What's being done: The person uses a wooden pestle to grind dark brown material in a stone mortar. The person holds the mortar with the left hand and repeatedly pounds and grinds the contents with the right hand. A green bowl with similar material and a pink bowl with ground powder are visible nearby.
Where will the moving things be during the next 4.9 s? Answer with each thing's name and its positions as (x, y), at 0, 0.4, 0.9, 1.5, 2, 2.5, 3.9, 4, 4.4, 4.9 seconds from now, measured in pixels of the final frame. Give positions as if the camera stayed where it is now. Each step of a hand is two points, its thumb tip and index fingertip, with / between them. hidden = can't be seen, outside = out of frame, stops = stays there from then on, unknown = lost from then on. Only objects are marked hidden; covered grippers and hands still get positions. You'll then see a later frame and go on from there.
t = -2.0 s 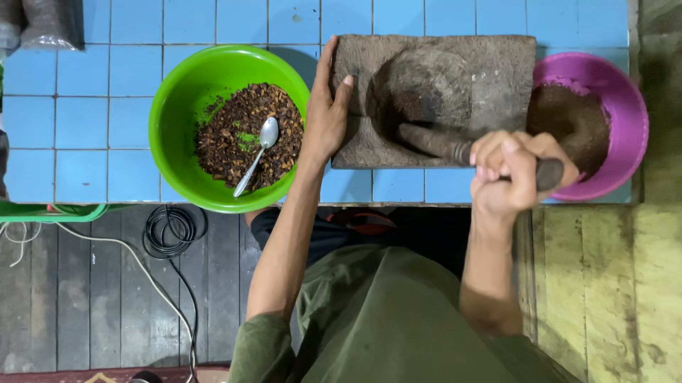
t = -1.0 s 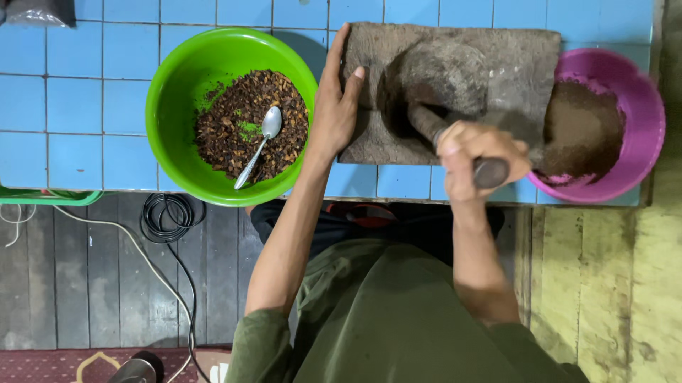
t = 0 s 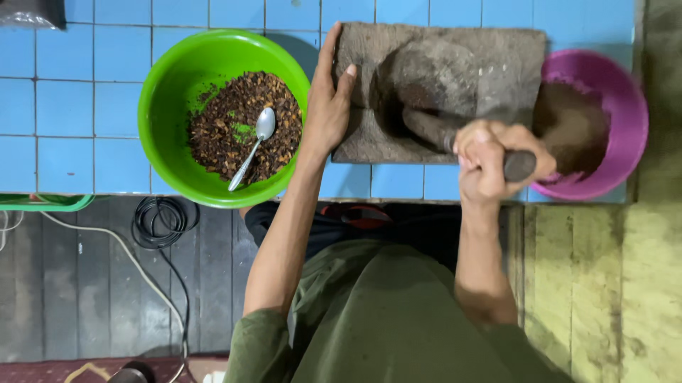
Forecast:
wooden pestle: (462, 141) (444, 140) (505, 146) (483, 148) (464, 145) (473, 134) (482, 128) (484, 130) (497, 118) (497, 137)
right hand: (477, 137)/(484, 161) (452, 131)/(461, 156) (566, 134)/(558, 158) (527, 138)/(519, 164) (485, 145)/(493, 170) (510, 129)/(505, 150) (532, 114)/(517, 145) (531, 120)/(524, 146) (551, 102)/(535, 130) (540, 118)/(538, 147)

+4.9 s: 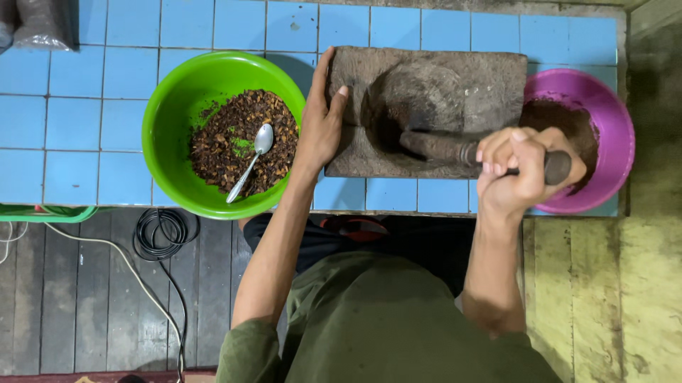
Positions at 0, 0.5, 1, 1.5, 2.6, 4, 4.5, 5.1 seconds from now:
wooden pestle: (477, 153) (465, 143) (451, 142) (452, 170) (445, 160) (474, 157) (467, 147) (464, 140)
right hand: (516, 136)/(515, 163) (496, 125)/(496, 151) (459, 124)/(459, 153) (470, 172)/(482, 193) (463, 164)/(476, 180) (516, 145)/(510, 169) (511, 135)/(511, 166) (502, 131)/(499, 148)

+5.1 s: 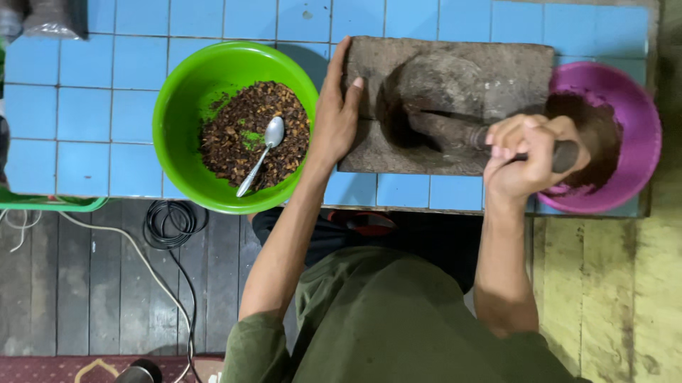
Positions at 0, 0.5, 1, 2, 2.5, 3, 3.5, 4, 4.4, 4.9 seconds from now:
wooden pestle: (485, 137) (486, 142) (497, 168) (450, 151) (459, 174) (477, 173) (461, 149) (503, 154) (489, 161) (460, 154)
right hand: (527, 128)/(523, 146) (528, 133)/(525, 151) (537, 163)/(543, 182) (455, 150)/(457, 172) (470, 177)/(478, 204) (495, 174)/(523, 189) (468, 152)/(472, 175) (542, 148)/(541, 164) (523, 151)/(521, 180) (465, 148)/(474, 179)

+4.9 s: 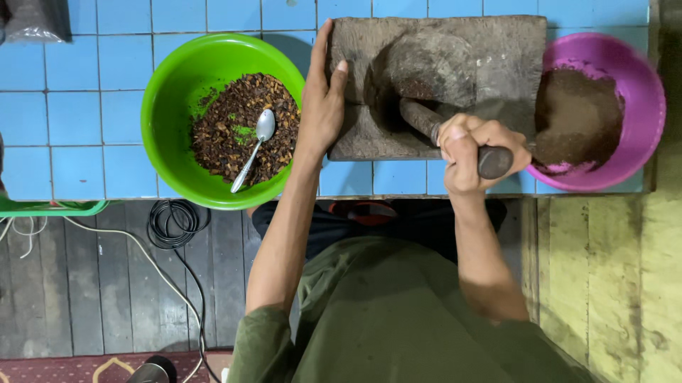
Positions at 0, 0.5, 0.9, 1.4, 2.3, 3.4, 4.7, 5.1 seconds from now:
wooden pestle: (450, 134) (486, 147) (465, 143) (481, 115) (487, 128) (513, 114) (497, 142) (475, 132)
right hand: (455, 128)/(466, 159) (509, 143)/(544, 147) (485, 143)/(496, 159) (527, 93)/(521, 115) (532, 109)/(528, 135) (575, 93)/(550, 125) (548, 131)/(550, 152) (509, 118)/(510, 146)

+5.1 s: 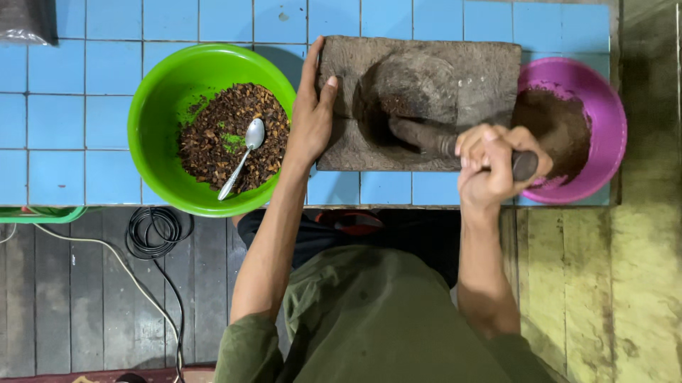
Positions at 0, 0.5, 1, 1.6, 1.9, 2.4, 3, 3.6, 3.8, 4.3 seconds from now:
wooden pestle: (456, 146) (432, 140) (438, 160) (488, 159) (459, 141) (491, 143) (511, 142) (497, 138) (475, 128) (503, 149)
right hand: (486, 134)/(487, 160) (443, 141)/(445, 158) (459, 152)/(464, 182) (531, 144)/(536, 168) (487, 126)/(486, 153) (530, 131)/(523, 150) (562, 122)/(552, 153) (553, 110)/(550, 139) (517, 115)/(503, 146) (559, 136)/(562, 144)

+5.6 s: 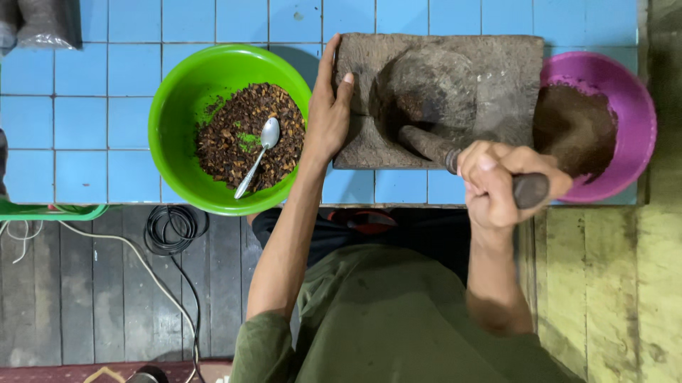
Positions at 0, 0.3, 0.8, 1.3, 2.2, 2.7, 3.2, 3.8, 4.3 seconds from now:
wooden pestle: (465, 162) (441, 147) (430, 163) (410, 146) (517, 150) (497, 148) (488, 137) (465, 134) (496, 146)
right hand: (482, 157)/(505, 174) (435, 133)/(436, 166) (424, 159)/(444, 193) (385, 135)/(401, 169) (569, 125)/(567, 157) (545, 133)/(536, 158) (546, 120)/(540, 148) (491, 125)/(491, 147) (546, 136)/(537, 154)

